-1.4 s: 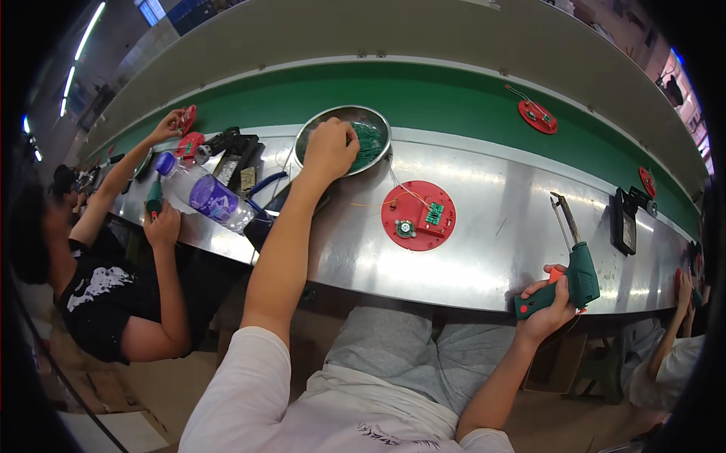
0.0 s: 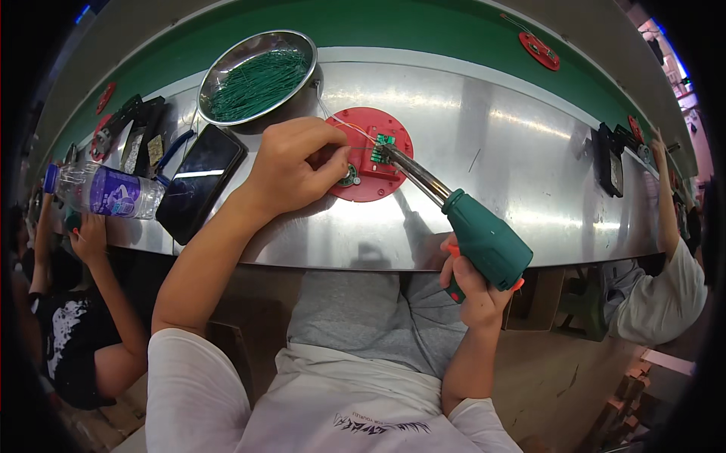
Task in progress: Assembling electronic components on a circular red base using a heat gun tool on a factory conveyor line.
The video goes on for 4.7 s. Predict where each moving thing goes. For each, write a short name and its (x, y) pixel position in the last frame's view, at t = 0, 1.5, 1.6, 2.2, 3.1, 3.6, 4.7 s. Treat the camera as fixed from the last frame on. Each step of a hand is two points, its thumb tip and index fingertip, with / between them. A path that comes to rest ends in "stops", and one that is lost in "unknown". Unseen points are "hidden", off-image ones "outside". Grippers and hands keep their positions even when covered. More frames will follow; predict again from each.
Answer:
green soldering gun with orange trigger: (481, 234) (512, 230) (512, 229) (525, 223) (500, 242) (489, 244) (552, 232)
short thin green wire: hidden hidden hidden (359, 148) (370, 144) (374, 154) (374, 152)
left hand: (344, 154)/(340, 146) (345, 153)/(344, 148) (344, 153)/(343, 148) (350, 156)/(346, 151) (345, 153)/(357, 140) (358, 162)/(362, 151) (362, 161)/(362, 153)
right hand: (455, 262)/(458, 230) (489, 254)/(490, 211) (489, 253)/(490, 211) (507, 243)/(500, 208) (467, 270)/(476, 233) (464, 276)/(468, 237) (532, 249)/(530, 213)

